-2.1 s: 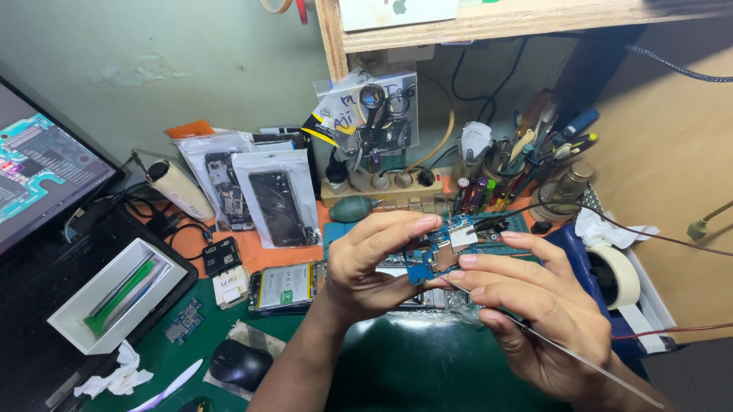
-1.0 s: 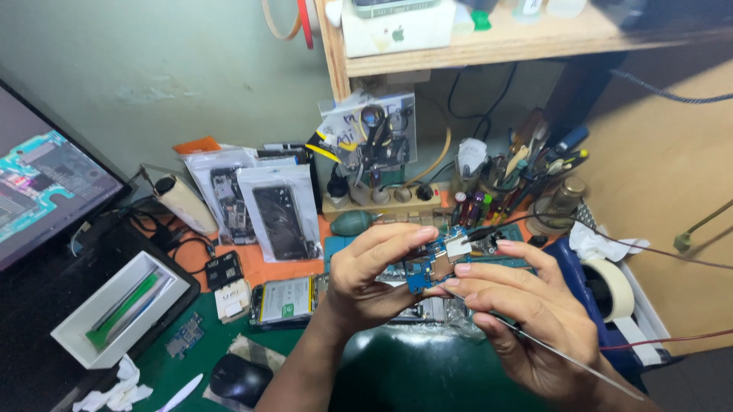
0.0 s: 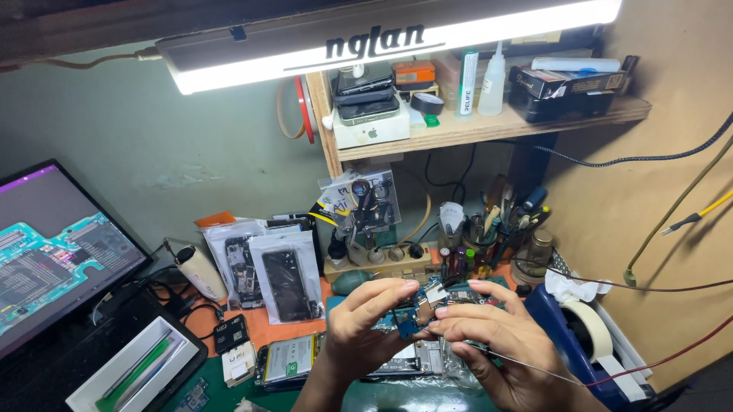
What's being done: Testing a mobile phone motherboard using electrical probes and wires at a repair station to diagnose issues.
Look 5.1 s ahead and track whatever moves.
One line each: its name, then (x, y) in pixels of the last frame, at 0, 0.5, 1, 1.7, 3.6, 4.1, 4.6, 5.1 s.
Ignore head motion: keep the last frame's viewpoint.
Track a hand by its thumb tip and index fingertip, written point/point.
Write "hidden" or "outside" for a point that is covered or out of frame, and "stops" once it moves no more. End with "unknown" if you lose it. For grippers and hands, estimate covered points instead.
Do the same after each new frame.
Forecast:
blue phone motherboard: (421, 309) (429, 343) (438, 340) (430, 368) (436, 311) (432, 302) (436, 293) (432, 287)
plain silver tweezers: (515, 362) (516, 344) (506, 322) (482, 312) (423, 279) (421, 261) (432, 256) (419, 245)
red perforated tweezers: hidden hidden hidden hidden hidden hidden (207, 411) (629, 265)
red alligator clip lead: (653, 364) (653, 368) (649, 346) (587, 316) (464, 323) (459, 300) (473, 298) (456, 278)
black alligator clip lead: (456, 282) (642, 324) (637, 308) hidden hidden (446, 344) (458, 328) (451, 325)
left hand: (428, 333)/(411, 286) (431, 352)/(430, 316) (426, 345)/(435, 309) (445, 390)/(453, 362) (450, 326)/(458, 305) (454, 312)/(455, 291) (458, 298)/(457, 284) (453, 292)/(451, 278)
right hand: (460, 347)/(443, 340) (472, 352)/(452, 359) (475, 336)/(461, 344) (468, 336)/(473, 349) outside unknown

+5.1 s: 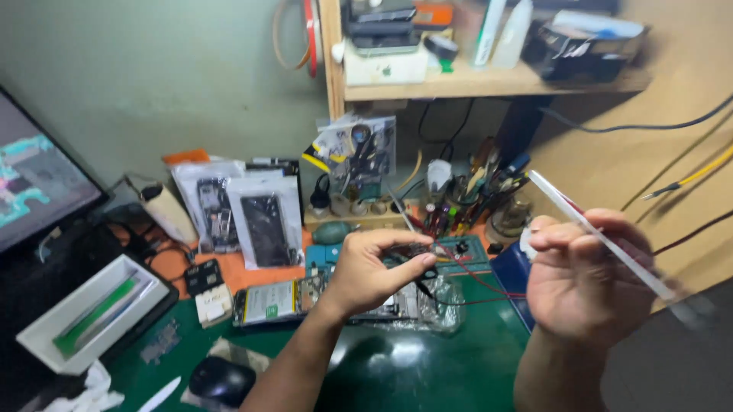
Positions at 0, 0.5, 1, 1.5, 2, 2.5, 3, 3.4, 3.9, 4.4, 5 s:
blue phone motherboard: (410, 252) (407, 256) (411, 264) (414, 270) (414, 272) (418, 273) (420, 276) stops
plain silver tweezers: (401, 208) (385, 219) (389, 228) (394, 231) (395, 233) (403, 231) (407, 235) stops
red perforated tweezers: (607, 243) (517, 219) (502, 213) (494, 209) (491, 210) (482, 212) stops
red alligator clip lead: (435, 244) (403, 233) (406, 241) (409, 244) (411, 245) (419, 245) (423, 249) stops
black alligator clip lead: (426, 290) (413, 296) (413, 305) (416, 309) (415, 311) (425, 313) (427, 316) stops
left hand: (431, 258)/(430, 244) (424, 264)/(422, 247) (428, 273)/(426, 254) (431, 277)/(430, 257) (432, 278)/(432, 258) (441, 282)/(441, 264) (443, 284)/(443, 266) (443, 285)/(443, 267) (446, 289)/(445, 269) stops
right hand: (585, 248)/(594, 214) (472, 235)/(480, 211) (449, 239)/(454, 236) (442, 241)/(444, 243) (441, 246)/(444, 242) (442, 245)/(442, 246) (444, 247)/(441, 249) (444, 248)/(443, 252) stops

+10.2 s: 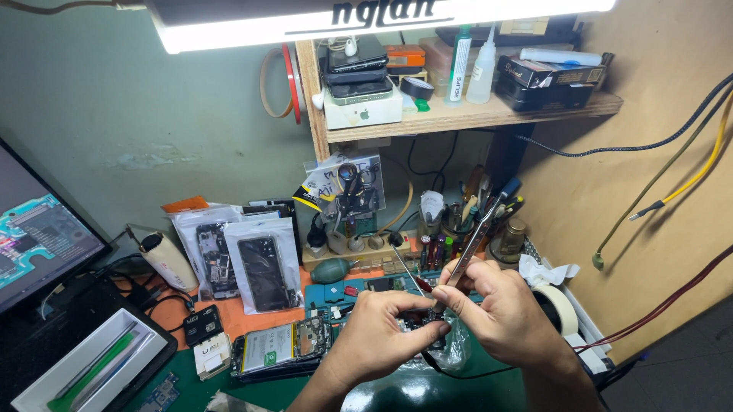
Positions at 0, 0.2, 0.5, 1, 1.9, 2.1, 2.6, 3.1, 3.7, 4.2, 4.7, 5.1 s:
plain silver tweezers: (408, 271) (408, 271) (408, 271) (408, 271) (407, 272) (407, 272) (408, 272) (409, 272) (409, 273) (408, 273) (406, 273) (407, 324)
red perforated tweezers: (471, 247) (471, 247) (471, 247) (471, 247) (510, 242) (521, 244) (536, 246) (534, 247) (538, 249) (532, 251) (536, 251) (442, 332)
red alligator clip lead: (424, 285) (424, 285) (424, 285) (424, 285) (426, 287) (426, 287) (427, 287) (427, 287) (428, 288) (425, 288) (425, 288) (417, 322)
black alligator clip lead: (429, 359) (430, 359) (430, 359) (430, 359) (429, 361) (429, 361) (430, 362) (430, 363) (431, 364) (428, 364) (428, 365) (424, 386)
right hand: (442, 288)/(441, 287) (442, 288)/(441, 288) (442, 289)/(441, 287) (442, 289)/(440, 289) (460, 283)/(461, 283) (469, 285)/(468, 284) (473, 285)/(472, 291) (471, 287)/(467, 290) (472, 287)/(465, 292) (468, 287)/(461, 292) (470, 289)/(462, 296) (386, 407)/(390, 402)

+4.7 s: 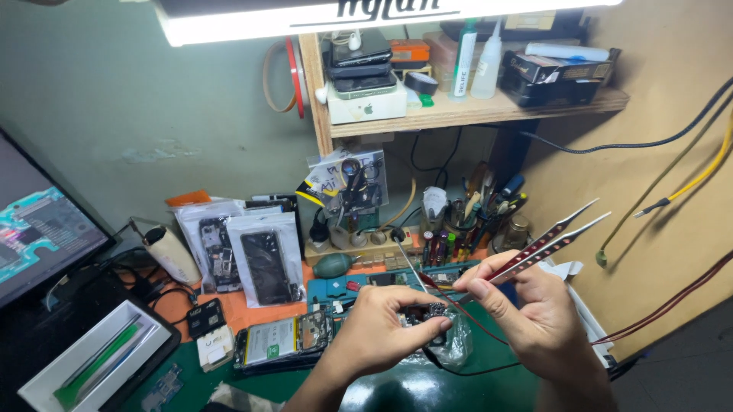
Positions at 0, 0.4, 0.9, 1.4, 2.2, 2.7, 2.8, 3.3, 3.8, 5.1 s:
blue phone motherboard: (424, 315) (429, 306) (397, 363) (378, 355) (427, 402) outside outside outside outside (553, 404)
plain silver tweezers: (411, 267) (425, 300) (441, 339) (434, 345) (424, 353) (514, 346) (511, 346) (493, 340) stops
red perforated tweezers: (542, 246) (451, 322) outside outside outside stops
red alligator clip lead: (429, 282) (425, 310) (420, 340) (402, 335) (440, 361) (522, 359) (524, 361) (518, 346) outside outside
black alligator clip lead: (432, 357) (423, 383) (414, 407) (401, 390) outside outside outside outside outside (586, 405)
left hand: (446, 323)/(447, 309) (442, 318)/(450, 298) (392, 373)/(402, 336) (390, 353)/(391, 336) (441, 404)/(438, 387) outside/(450, 407) outside/(448, 408) outside outside (509, 407)/outside
right hand: (476, 283)/(467, 290) (390, 398)/(394, 393) outside outside (445, 381)/(428, 354) (517, 366)/(522, 356) (518, 368)/(523, 358) (519, 352)/(532, 355) outside outside/(586, 403)

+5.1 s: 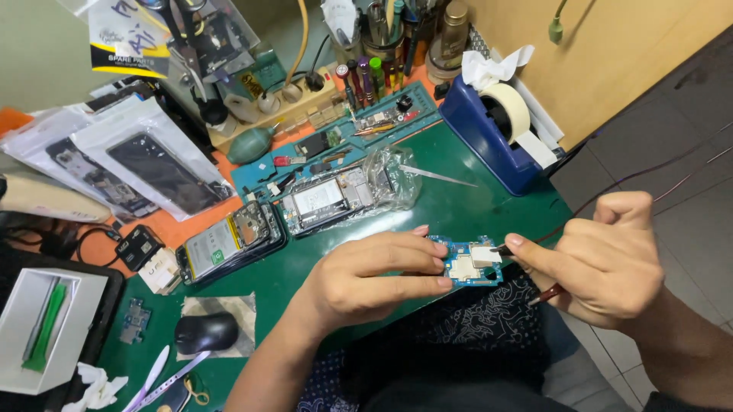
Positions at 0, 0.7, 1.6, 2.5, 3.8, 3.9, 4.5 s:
blue phone motherboard: (467, 262) (375, 242) (305, 204) (317, 216) (298, 215) stops
red alligator clip lead: (550, 293) (545, 228) (491, 216) stops
black alligator clip lead: (504, 251) (585, 169) (493, 184) (493, 184) hidden hidden hidden
left hand: (418, 282)/(445, 287) (347, 267)/(359, 267) (308, 224)/(284, 175) (331, 225)/(288, 175) (270, 229)/(268, 191) stops
right hand: (532, 250)/(510, 239) (558, 235)/(608, 155) (334, 216)/(327, 209) (341, 213)/(345, 209) (338, 244)/(329, 242) (337, 245)/(329, 245) (332, 251)/(328, 245)

